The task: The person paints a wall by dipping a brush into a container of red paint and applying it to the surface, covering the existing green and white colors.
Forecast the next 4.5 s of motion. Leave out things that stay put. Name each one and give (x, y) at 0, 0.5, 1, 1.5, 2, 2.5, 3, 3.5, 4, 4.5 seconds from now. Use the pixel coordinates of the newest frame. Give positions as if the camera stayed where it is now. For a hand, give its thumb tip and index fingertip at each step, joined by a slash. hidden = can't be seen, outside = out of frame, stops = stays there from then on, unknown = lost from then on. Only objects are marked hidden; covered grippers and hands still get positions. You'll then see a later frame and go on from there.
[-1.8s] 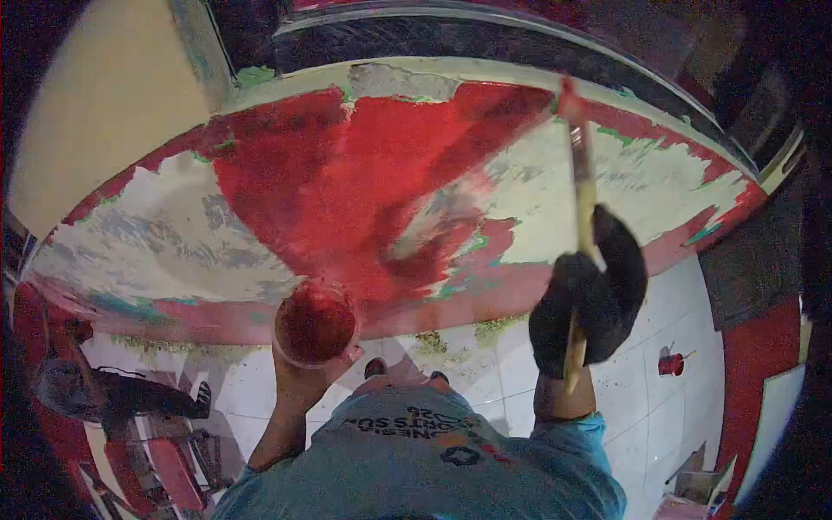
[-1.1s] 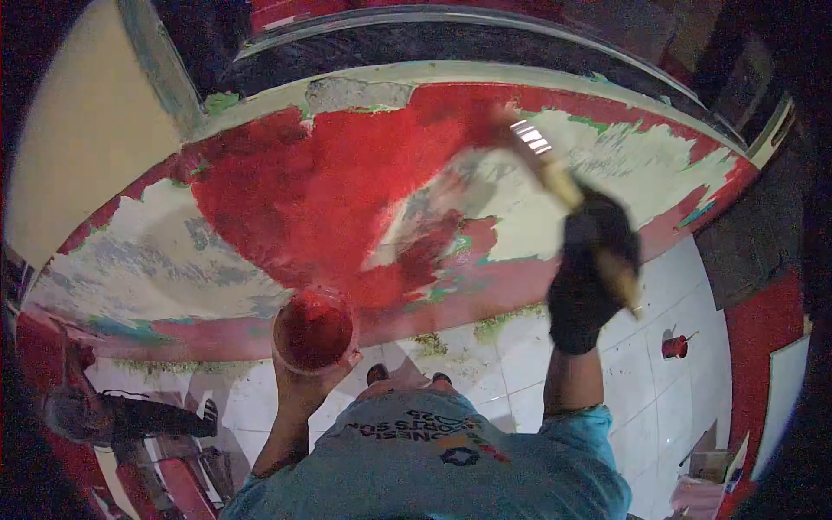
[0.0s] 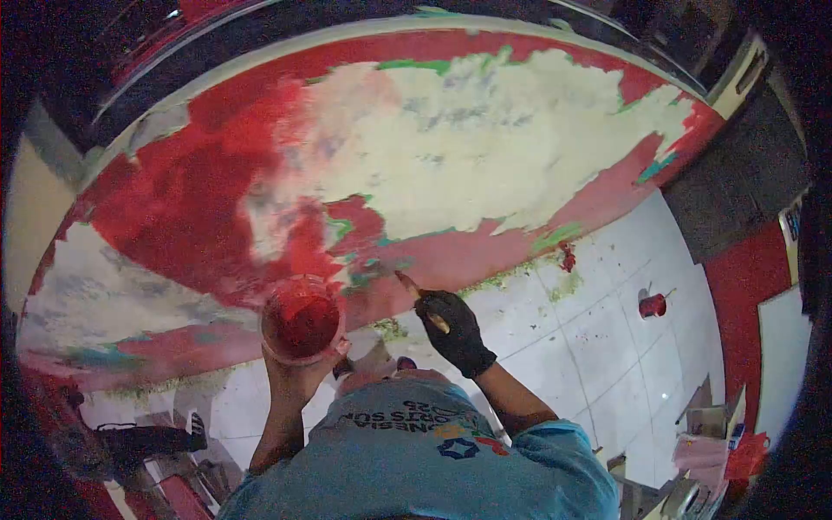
paintbrush with yellow handle: (421, 299) (536, 303) (592, 246) (599, 230) (601, 243) (597, 242) (554, 263) (532, 267) (521, 215) (486, 209)
clear plastic cup of red paint: (303, 321) (472, 272) (572, 219) (574, 237) (623, 216) (599, 245) (517, 303) (466, 318) (439, 290) (385, 286)
left hand: (348, 346)/(292, 298) (498, 307)/(463, 240) (585, 251)/(577, 204) (569, 221)/(566, 222) (640, 237)/(612, 197) (613, 271)/(591, 225) (540, 327)/(503, 283) (494, 335)/(444, 298) (478, 305)/(415, 273) (425, 313)/(360, 260)
right hand: (424, 317)/(420, 311) (542, 309)/(541, 306) (603, 252)/(595, 251) (610, 232)/(602, 232) (601, 243)/(596, 239) (605, 243)/(597, 241) (566, 266)/(554, 263) (546, 282)/(544, 273) (539, 221)/(543, 206) (499, 202)/(521, 177)

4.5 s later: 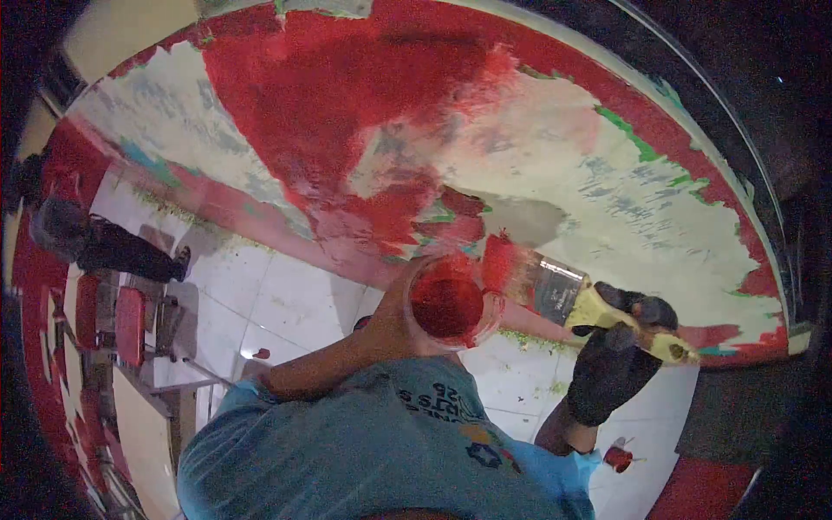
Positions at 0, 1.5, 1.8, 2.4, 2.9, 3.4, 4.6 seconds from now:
paintbrush with yellow handle: (588, 307) (439, 258) (432, 266) (448, 284) (511, 281) (518, 280) (530, 273)
clear plastic cup of red paint: (450, 300) (410, 277) (409, 282) (411, 297) (411, 286) (415, 276) (426, 257)
left hand: (465, 350)/(444, 260) (418, 304)/(409, 232) (421, 319)/(408, 238) (421, 329)/(402, 251) (428, 335)/(403, 248) (435, 324)/(409, 236) (455, 309)/(419, 211)
right hand: (604, 312)/(634, 303) (450, 253)/(450, 220) (434, 260)/(454, 234) (459, 273)/(480, 245) (528, 299)/(534, 259) (535, 300)/(544, 266) (542, 286)/(554, 267)

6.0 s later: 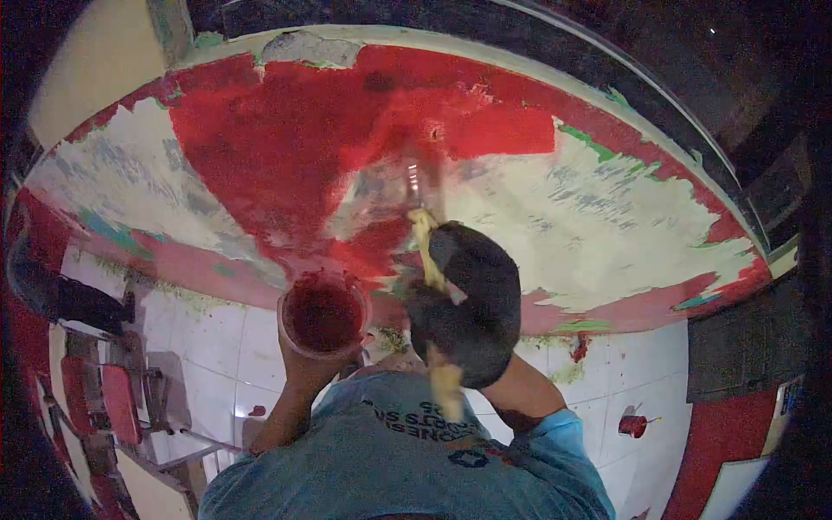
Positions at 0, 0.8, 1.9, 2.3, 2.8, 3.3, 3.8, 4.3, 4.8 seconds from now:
paintbrush with yellow handle: (425, 240) (567, 190) (609, 187) (437, 191) (478, 224) (498, 235) (574, 229) (577, 245) (595, 241)
clear plastic cup of red paint: (324, 315) (324, 318) (334, 326) (336, 320) (339, 320) (348, 324) (357, 323) (375, 327) (383, 327)
left hand: (368, 341)/(307, 283) (367, 345)/(304, 286) (377, 359)/(314, 296) (376, 353)/(321, 288) (376, 352)/(316, 290) (387, 358)/(327, 293) (398, 363)/(340, 296) (416, 360)/(360, 290) (419, 368)/(369, 300)
right hand: (405, 298)/(444, 239) (576, 210)/(577, 204) (596, 211)/(615, 186) (408, 277)/(449, 206) (455, 295)/(477, 249) (491, 280)/(503, 239) (560, 260)/(570, 245) (556, 279)/(575, 252) (566, 291)/(574, 259)

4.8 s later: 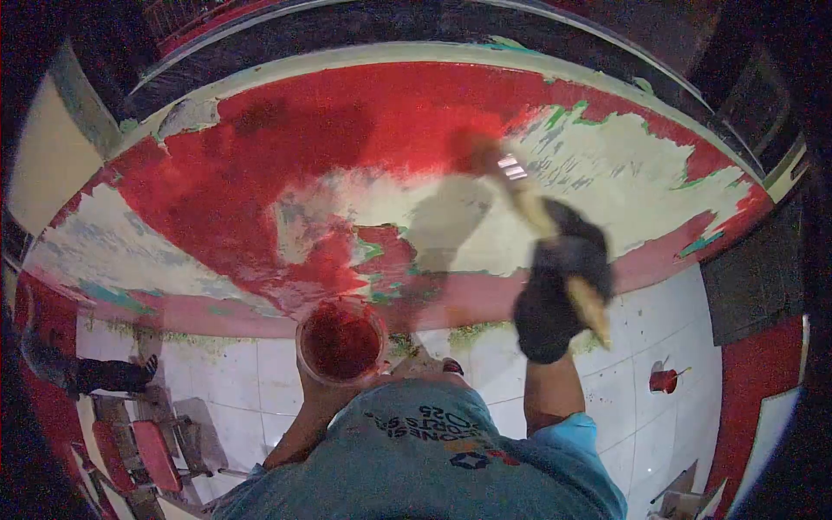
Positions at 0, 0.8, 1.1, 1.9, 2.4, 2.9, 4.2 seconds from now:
paintbrush with yellow handle: (536, 211) (454, 302) (403, 301) (431, 289) (495, 269) (541, 248) (640, 197)
clear plastic cup of red paint: (342, 341) (382, 320) (386, 323) (384, 322) (406, 307) (427, 275) (385, 368)
left hand: (384, 374)/(326, 316) (411, 354)/(359, 291) (391, 339)/(376, 285) (416, 365)/(375, 285) (442, 341)/(391, 265) (461, 327)/(411, 237) (393, 407)/(382, 332)
right hand: (513, 272)/(516, 236) (474, 301)/(495, 268) (408, 294)/(404, 280) (446, 271)/(449, 244) (520, 250)/(523, 235) (572, 237)/(560, 225) (653, 216)/(663, 203)

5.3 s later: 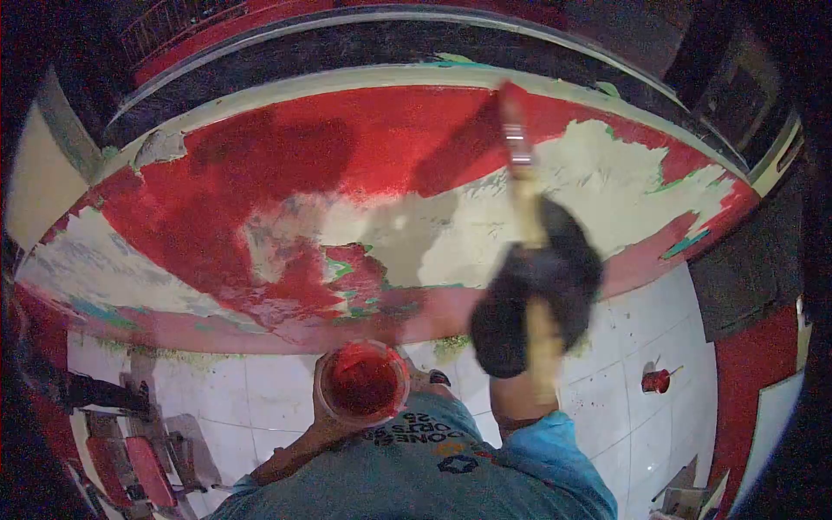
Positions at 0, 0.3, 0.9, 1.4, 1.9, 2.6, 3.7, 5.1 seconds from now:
paintbrush with yellow handle: (528, 208) (542, 195) (575, 192) (584, 197) (637, 196) (622, 221) (513, 246) (491, 323)
clear plastic cup of red paint: (363, 382) (364, 382) (373, 377) (374, 378) (370, 381) (372, 381) (377, 384) (398, 349)
left hand: (394, 417)/(347, 353) (385, 417)/(348, 351) (396, 415)/(355, 344) (389, 410)/(357, 346) (387, 402)/(360, 344) (400, 418)/(359, 352) (405, 420)/(369, 354) (430, 389)/(383, 315)
right hand: (503, 259)/(521, 236) (545, 229)/(566, 214) (595, 218)/(613, 210) (580, 227)/(596, 221) (652, 215)/(660, 216) (590, 254)/(615, 249) (499, 282)/(516, 254) (493, 341)/(530, 304)

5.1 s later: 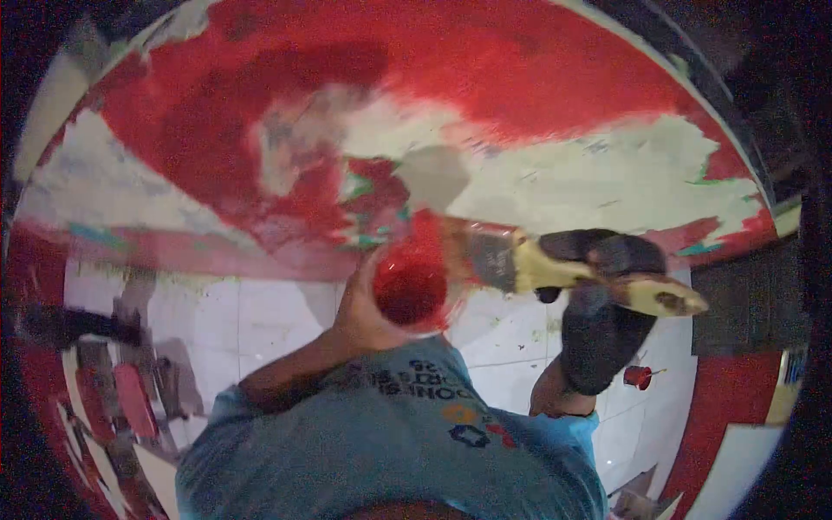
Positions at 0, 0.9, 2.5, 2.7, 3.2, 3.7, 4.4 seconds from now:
paintbrush with yellow handle: (543, 265) (466, 250) (641, 199) (642, 186) (688, 193) (705, 191) (653, 174)
clear plastic cup of red paint: (415, 283) (425, 273) (529, 211) (525, 210) (457, 264) (466, 316) (453, 326)
left hand: (443, 334)/(403, 241) (451, 320)/(412, 227) (546, 262)/(508, 175) (542, 262)/(502, 175) (497, 308)/(444, 227) (499, 353)/(460, 280) (473, 343)/(435, 290)
right hand: (544, 287)/(590, 252) (464, 244)/(468, 221) (664, 211)/(660, 196) (664, 206)/(672, 198) (692, 217)/(701, 205) (696, 215)/(694, 195) (639, 216)/(668, 188)

